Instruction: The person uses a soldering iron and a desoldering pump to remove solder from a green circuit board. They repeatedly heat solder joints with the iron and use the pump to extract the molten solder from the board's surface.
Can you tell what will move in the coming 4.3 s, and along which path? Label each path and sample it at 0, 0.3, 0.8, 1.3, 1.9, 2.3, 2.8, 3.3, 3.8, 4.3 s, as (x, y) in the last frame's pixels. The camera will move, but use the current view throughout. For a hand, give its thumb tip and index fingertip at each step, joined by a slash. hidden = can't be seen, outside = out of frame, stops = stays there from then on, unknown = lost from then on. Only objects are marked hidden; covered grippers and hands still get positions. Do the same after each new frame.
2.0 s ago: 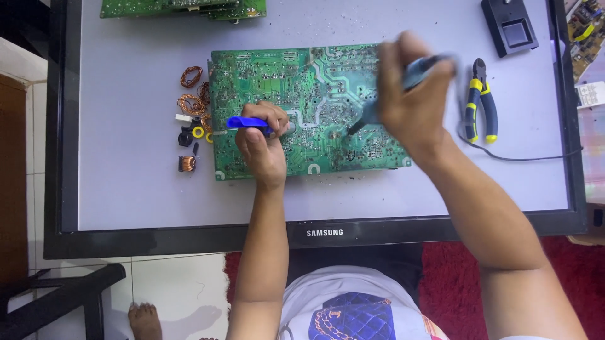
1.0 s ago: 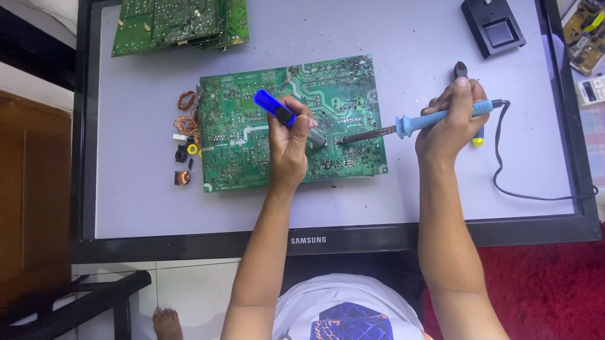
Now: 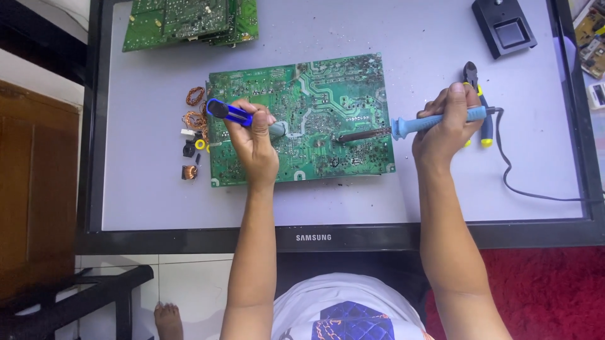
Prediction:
left hand: (259, 111)/(256, 110) (256, 117)/(253, 115) (259, 119)/(256, 117) (256, 120)/(253, 118) (255, 122)/(254, 120) (256, 122)/(254, 120) (253, 122)/(251, 119) stops
right hand: (458, 82)/(443, 96) (463, 85)/(449, 103) (458, 87)/(447, 109) (459, 85)/(450, 105) (460, 81)/(451, 94) (459, 80)/(451, 95) (471, 82)/(461, 102) (460, 79)/(456, 90) (465, 78)/(452, 90) (462, 78)/(450, 88)

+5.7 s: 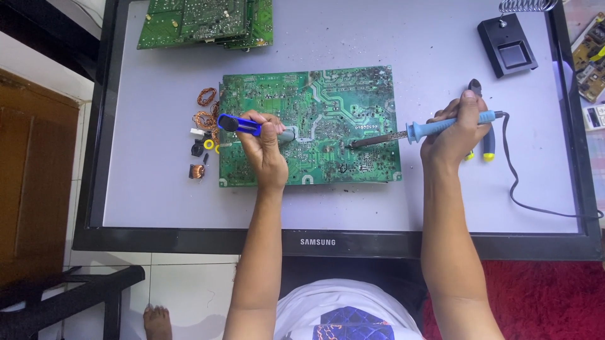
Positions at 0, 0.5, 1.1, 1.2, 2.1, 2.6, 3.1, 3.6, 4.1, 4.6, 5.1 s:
right hand: (472, 91)/(459, 104) (471, 91)/(461, 103) (472, 91)/(466, 106) (485, 95)/(478, 105) (476, 93)/(469, 106) (474, 93)/(470, 100) (474, 92)/(470, 92) (467, 89)/(465, 99) (464, 88)/(454, 104) (465, 88)/(458, 100) (463, 89)/(459, 98)

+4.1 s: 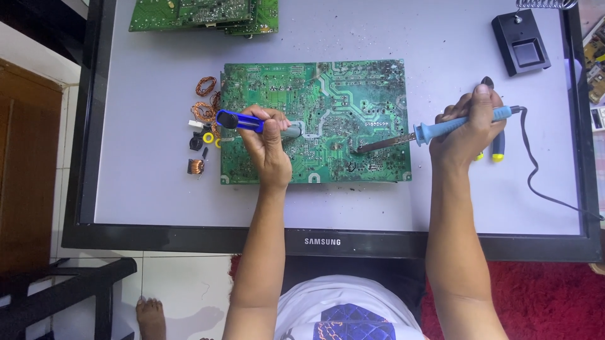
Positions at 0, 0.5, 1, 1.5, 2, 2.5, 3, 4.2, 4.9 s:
light blue soldering iron: (437, 130) (436, 129) (435, 127) (441, 128) (444, 128) (441, 132) (437, 138) (432, 138) (415, 132)
right hand: (483, 87)/(470, 103) (483, 87)/(474, 99) (480, 87)/(475, 97) (485, 86)/(480, 98) (490, 85)/(482, 95) (490, 91)/(477, 107) (491, 98)/(474, 126) (481, 96)/(457, 120) (453, 89)/(434, 117)

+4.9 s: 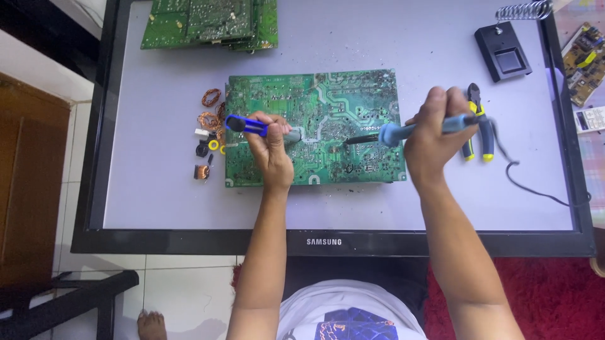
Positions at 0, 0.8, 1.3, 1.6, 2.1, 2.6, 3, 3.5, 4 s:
light blue soldering iron: (406, 132) (428, 134) (411, 152) (414, 141) (414, 144) (414, 143) (418, 151) (449, 152) (434, 148)
blue and grey desoldering pump: (267, 129) (266, 130) (269, 130) (270, 137) (290, 119) (290, 121) (309, 125) (326, 127) (289, 120)
left hand: (273, 126)/(274, 124) (272, 126)/(273, 124) (271, 129)/(276, 123) (235, 149)/(280, 143) (289, 123)/(309, 118) (295, 121)/(297, 105) (319, 125)/(317, 116) (337, 128)/(335, 117) (300, 116)/(300, 112)
right hand: (439, 92)/(423, 118) (472, 95)/(460, 119) (427, 115)/(423, 143) (441, 102)/(427, 125) (447, 106)/(433, 129) (442, 105)/(430, 132) (444, 111)/(433, 137) (505, 117)/(482, 139) (486, 117)/(465, 137)

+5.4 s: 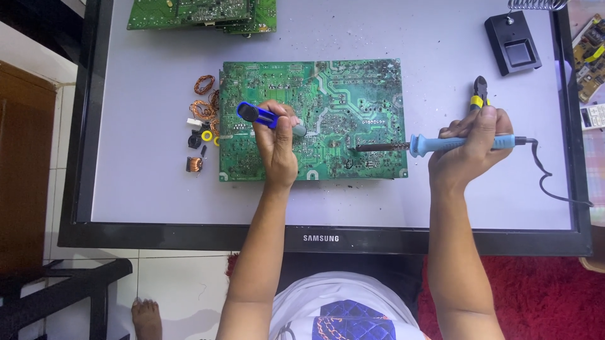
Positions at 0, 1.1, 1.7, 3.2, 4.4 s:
light blue soldering iron: (436, 144) (409, 132) (414, 125) (427, 155) (444, 152)
blue and grey desoldering pump: (275, 121) (268, 118) (270, 118) (263, 118) (263, 119)
left hand: (284, 119)/(285, 114) (274, 117)/(278, 111) (277, 116)/(280, 111) (270, 114)/(272, 112) (270, 115)/(272, 112)
right hand: (491, 109)/(469, 134) (430, 87)/(419, 116) (453, 76)/(434, 105) (476, 121)/(462, 147) (504, 122)/(479, 143)

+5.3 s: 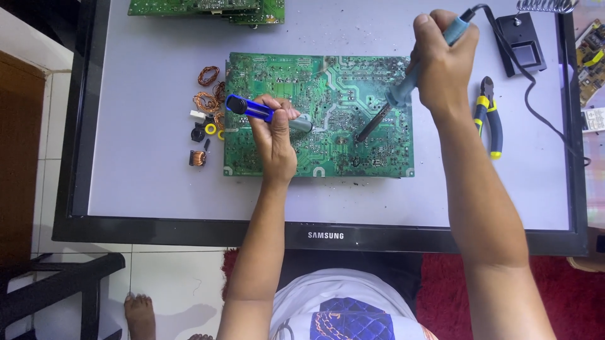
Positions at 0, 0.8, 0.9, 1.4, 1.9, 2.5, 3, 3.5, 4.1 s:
light blue soldering iron: (410, 81) (399, 68) (395, 72) (385, 71) (367, 75) (354, 75) (370, 78) (368, 78) (364, 86)
right hand: (421, 18)/(424, 44) (395, 11)/(400, 32) (388, 15)/(393, 43) (373, 12)/(392, 40) (342, 23)/(366, 46) (321, 27)/(353, 46) (338, 32)/(369, 55) (341, 30)/(369, 55) (331, 45)/(360, 66)

